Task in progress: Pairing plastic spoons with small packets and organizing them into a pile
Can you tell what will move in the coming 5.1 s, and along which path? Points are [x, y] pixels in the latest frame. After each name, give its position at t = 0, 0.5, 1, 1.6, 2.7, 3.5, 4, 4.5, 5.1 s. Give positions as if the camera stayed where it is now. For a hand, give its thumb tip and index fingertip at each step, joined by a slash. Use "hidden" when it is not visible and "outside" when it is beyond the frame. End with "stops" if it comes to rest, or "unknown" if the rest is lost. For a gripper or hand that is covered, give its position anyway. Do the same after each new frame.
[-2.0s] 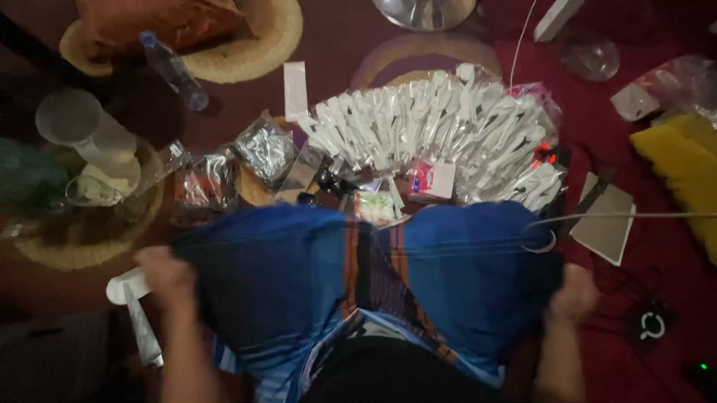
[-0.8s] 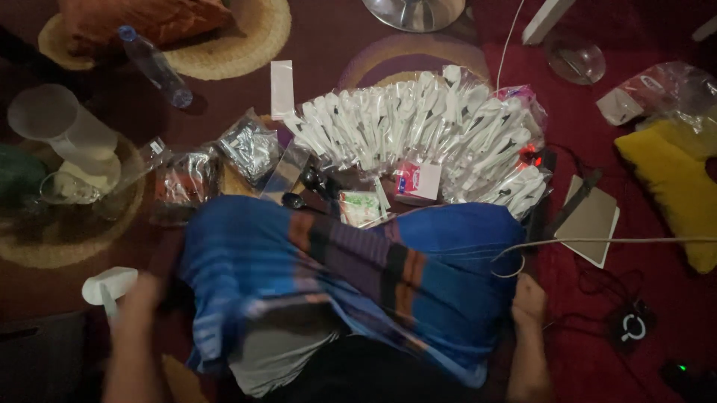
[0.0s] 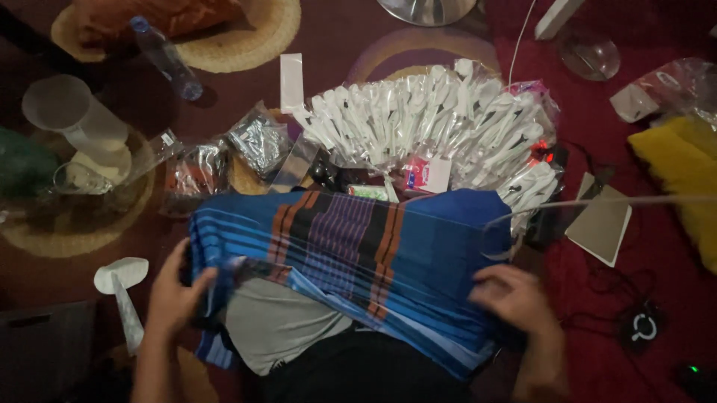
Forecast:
left hand: [209, 270]/[186, 239] [117, 315]/[115, 322] [227, 357]/[230, 343] [247, 345]/[217, 319] [244, 373]/[227, 363] unknown
right hand: [475, 296]/[474, 281] [455, 318]/[453, 313] [554, 345]/[549, 351] [507, 299]/[528, 308] [523, 291]/[544, 272] [513, 305]/[521, 290] [512, 304]/[530, 295] [498, 305]/[517, 292] [494, 309]/[518, 292]

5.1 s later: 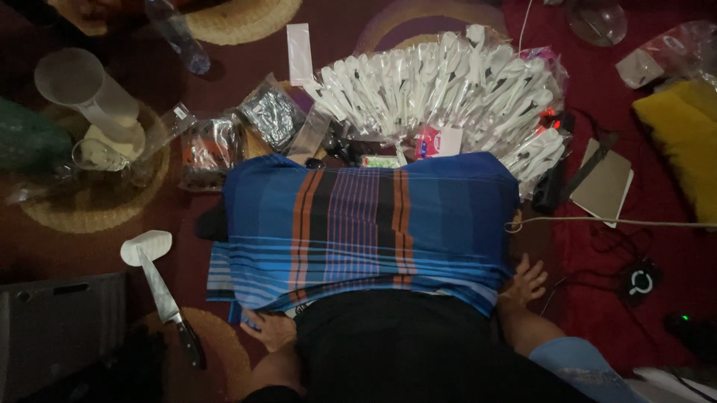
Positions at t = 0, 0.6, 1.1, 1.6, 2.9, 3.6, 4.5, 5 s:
small green and white packet: [380, 162] [380, 162] [380, 162] [380, 162] [374, 176] [379, 174] stops
black plastic spoon and fork: hidden hidden hidden hidden hidden hidden [335, 151] [356, 156]
left hand: [281, 311]/[264, 293] [281, 314]/[265, 296] [267, 313]/[255, 311] [282, 317]/[281, 329] [364, 196]/[359, 193] [351, 161]/[351, 162] [346, 146]/[337, 150] [359, 166]/[356, 139]
right hand: [504, 271]/[526, 254] [506, 268]/[527, 254] [511, 265]/[527, 252] [534, 257]/[532, 262] [385, 182]/[387, 168] [384, 175]/[384, 165] [446, 148]/[462, 139] [450, 133]/[456, 117]

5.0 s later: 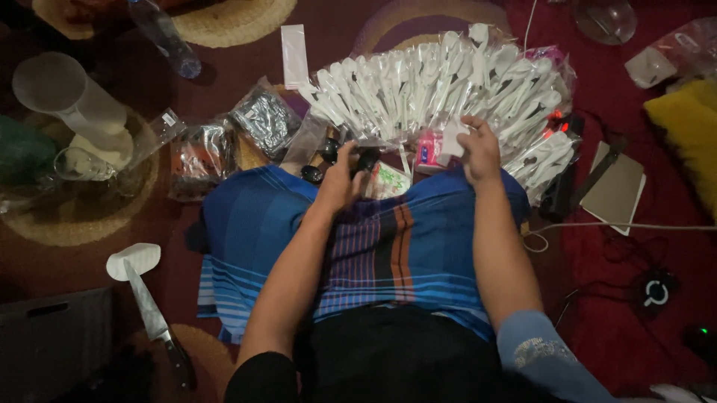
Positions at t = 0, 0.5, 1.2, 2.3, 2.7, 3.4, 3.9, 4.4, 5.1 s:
black plastic spoon and fork: [358, 163] [358, 161] [379, 182] [380, 178] [379, 172] [375, 169] [370, 165] [366, 171] hidden
white paper napkin: [454, 139] [421, 159] [394, 172] [388, 168] [385, 170] [372, 174] [374, 174] [370, 169] [366, 168]
left hand: [361, 173]/[358, 145] [362, 170]/[359, 170] [380, 189]/[381, 185] [377, 184]/[372, 187] [377, 181]/[369, 172] [376, 180]/[364, 169] [370, 171]/[362, 162] [369, 171]/[364, 164] [359, 163]/[355, 163]
right hand: [457, 138]/[463, 121] [441, 151]/[433, 122] [410, 165]/[398, 141] [402, 162]/[401, 141] [396, 170]/[396, 144] [389, 163]/[393, 142] [389, 162]/[391, 148] [376, 169]/[376, 147] [384, 165]/[397, 141]

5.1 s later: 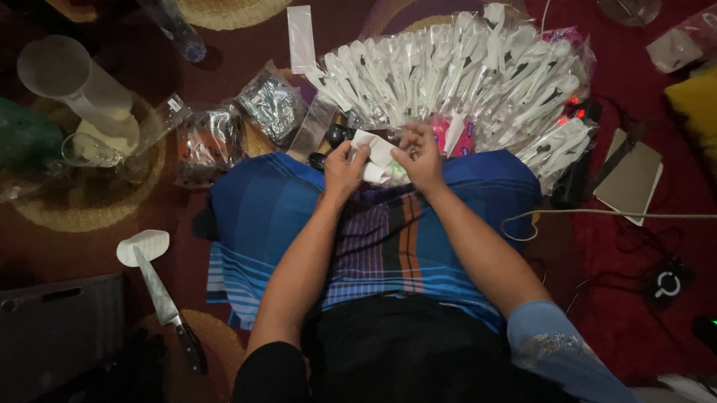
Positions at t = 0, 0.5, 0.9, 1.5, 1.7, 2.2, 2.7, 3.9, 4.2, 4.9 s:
white paper napkin: [373, 154] [384, 164] [381, 154] [394, 153] [396, 153] [401, 146] [399, 151] [380, 145] [381, 148] [386, 153]
left hand: [366, 149]/[362, 149] [378, 158]/[373, 153] [386, 161]/[379, 146] [382, 162]/[385, 158] [382, 162]/[386, 155] [388, 163]/[391, 149] [394, 169]/[397, 161] [369, 149]/[368, 151] stops
right hand: [392, 151]/[406, 126] [379, 158]/[382, 149] [386, 160]/[385, 154] [389, 157]/[394, 152] [389, 155]/[393, 151] [395, 148]/[399, 145] [394, 149]/[399, 146] [373, 164]/[372, 151] [380, 161]/[374, 150] [380, 159]/[384, 150]

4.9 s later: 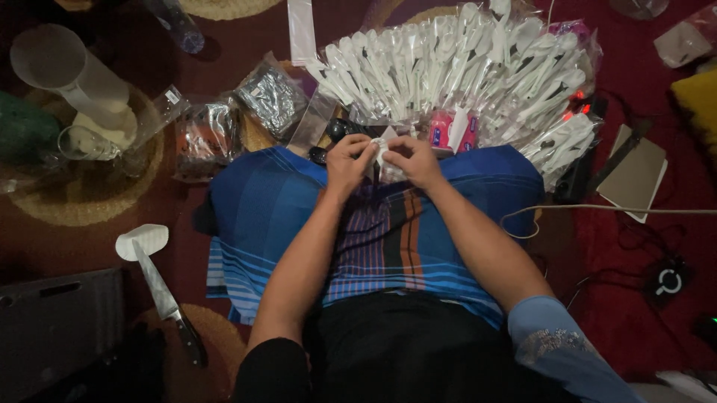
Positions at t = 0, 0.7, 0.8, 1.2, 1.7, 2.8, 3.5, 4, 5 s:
black plastic spoon and fork: [378, 170] [398, 173] [401, 172] [402, 173] [404, 167] [405, 147] [409, 141] stops
white paper napkin: [388, 148] [396, 150] [399, 147] [396, 157] [397, 161] [403, 143] [405, 141] [404, 142] [411, 138]
left hand: [375, 145]/[375, 145] [385, 163]/[392, 138] [390, 165]/[394, 138] [392, 167]/[388, 161] [399, 173]/[396, 142] [390, 161]/[386, 158] [392, 167]/[383, 168] [395, 166]/[393, 160] [392, 161]/[396, 149]
right hand: [381, 154]/[385, 145] [396, 141]/[400, 137] [399, 141]/[402, 139] [407, 134]/[409, 136] [411, 134]/[410, 133] [425, 117]/[430, 120] [423, 117]/[426, 115] [423, 118]/[427, 120] [431, 115]/[433, 119]

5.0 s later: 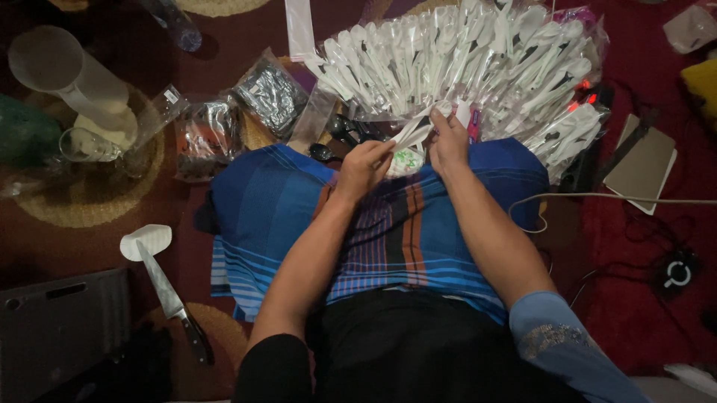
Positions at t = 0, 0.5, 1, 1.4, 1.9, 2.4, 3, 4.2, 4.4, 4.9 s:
left hand: [393, 155]/[397, 143] [395, 153]/[395, 142] [394, 149]/[397, 144] [383, 145]/[387, 142] [391, 157]/[389, 157] [400, 158]/[392, 156] [389, 146]/[389, 150] [397, 152]/[394, 152] stops

